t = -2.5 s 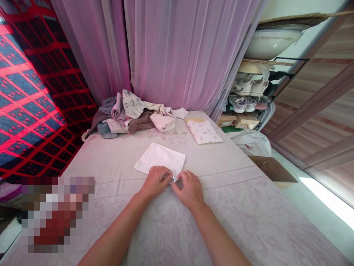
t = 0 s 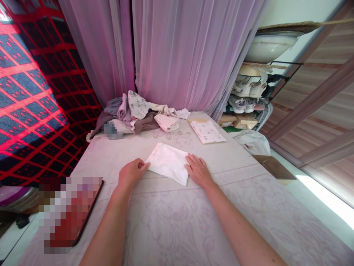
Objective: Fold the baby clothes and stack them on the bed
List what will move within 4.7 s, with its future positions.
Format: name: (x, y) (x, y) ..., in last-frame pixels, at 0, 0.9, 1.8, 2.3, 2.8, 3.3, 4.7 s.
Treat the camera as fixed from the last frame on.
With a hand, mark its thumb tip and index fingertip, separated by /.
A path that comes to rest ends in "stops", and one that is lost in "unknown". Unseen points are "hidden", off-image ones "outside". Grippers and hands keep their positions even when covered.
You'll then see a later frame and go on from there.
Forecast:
left hand: (148, 163)/(144, 168) (162, 164)/(163, 157) (165, 169)/(159, 157) (165, 170)/(159, 157) (162, 167)/(159, 157) (149, 168)/(155, 167) (146, 168)/(151, 162)

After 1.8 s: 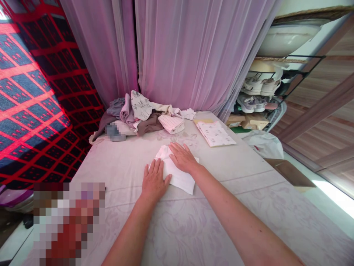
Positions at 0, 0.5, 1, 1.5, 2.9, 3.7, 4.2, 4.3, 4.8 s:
left hand: (169, 175)/(164, 162) (170, 176)/(163, 162) (166, 173)/(163, 162) (153, 174)/(159, 173) (149, 174)/(155, 168) (154, 169)/(148, 171) (153, 165)/(151, 166) (153, 163)/(151, 165) (148, 169)/(146, 165)
right hand: (170, 155)/(168, 147) (164, 155)/(163, 147) (175, 170)/(173, 161) (193, 194)/(186, 189) (194, 187)/(187, 180) (191, 191)/(185, 191) stops

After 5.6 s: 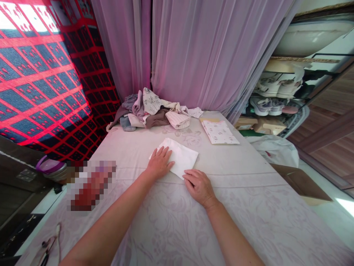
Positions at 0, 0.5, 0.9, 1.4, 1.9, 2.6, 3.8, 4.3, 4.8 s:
folded white baby garment: (175, 157) (175, 157) (175, 157) (175, 155) (175, 156) (175, 157) (173, 157) (174, 154) (178, 168)
left hand: (173, 163)/(171, 152) (173, 164)/(172, 153) (174, 176)/(176, 171) (174, 171)/(177, 171) (170, 172)/(174, 170) (153, 157)/(151, 159) (173, 168)/(170, 163) (181, 175)/(179, 177) (168, 187)/(168, 190)
right hand: (187, 179)/(181, 178) (186, 180)/(181, 177) (187, 175)/(183, 174) (185, 177)/(182, 171) (182, 179)/(179, 178) (184, 179)/(178, 177) (195, 156)/(194, 156) (194, 153)/(194, 154) (202, 180)/(197, 172)

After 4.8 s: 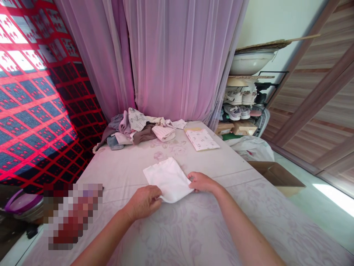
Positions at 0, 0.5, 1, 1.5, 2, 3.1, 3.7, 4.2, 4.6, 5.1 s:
folded white baby garment: (168, 180) (170, 185) (171, 184) (172, 176) (173, 178) (172, 175) (171, 173) (169, 174) (169, 177) (170, 178)
left hand: (159, 201)/(159, 204) (147, 172)/(144, 172) (149, 171)/(148, 168) (160, 165)/(160, 159) (166, 171)/(161, 161) (158, 201)/(157, 199) (160, 199)/(159, 198) (154, 195)/(153, 196) (153, 198)/(151, 201) (153, 202)/(153, 200)

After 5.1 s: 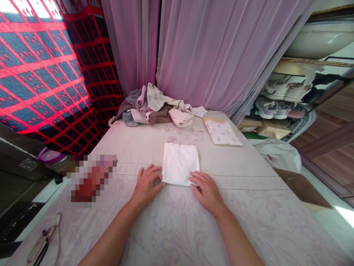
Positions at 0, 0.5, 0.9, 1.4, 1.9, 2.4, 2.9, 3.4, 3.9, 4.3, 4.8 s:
left hand: (161, 183)/(161, 181) (162, 181)/(163, 180) (162, 181)/(162, 180) (163, 180)/(163, 180) (162, 180)/(162, 182) (159, 178)/(159, 177) (173, 191)/(171, 172) (169, 169)/(166, 160) (179, 157)/(173, 146) (179, 156)/(173, 145) (179, 177)/(177, 160)
right hand: (192, 183)/(188, 180) (192, 183)/(187, 180) (192, 184)/(187, 180) (192, 183)/(188, 180) (192, 183)/(187, 180) (195, 182)/(191, 181) (185, 187)/(183, 172) (191, 165)/(192, 155) (185, 158)/(186, 150) (187, 157)/(186, 149) (188, 178)/(187, 164)

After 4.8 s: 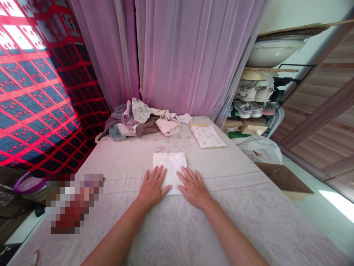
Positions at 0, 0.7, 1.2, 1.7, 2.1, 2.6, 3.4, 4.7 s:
folded white baby garment: (170, 172) (171, 173) (169, 163) (193, 155) (216, 114) (206, 135) stops
left hand: (170, 187)/(167, 170) (159, 190)/(158, 191) (149, 171)/(150, 167) (145, 169)/(145, 164) (144, 171)/(144, 165) (145, 171)/(144, 166) (145, 171)/(144, 166) (145, 171)/(147, 167)
right hand: (179, 187)/(177, 173) (177, 196)/(173, 185) (177, 173)/(171, 169) (195, 140)/(193, 143) (217, 103)/(215, 105) (217, 144)/(211, 140) (204, 145)/(201, 143) (176, 148)/(174, 143)

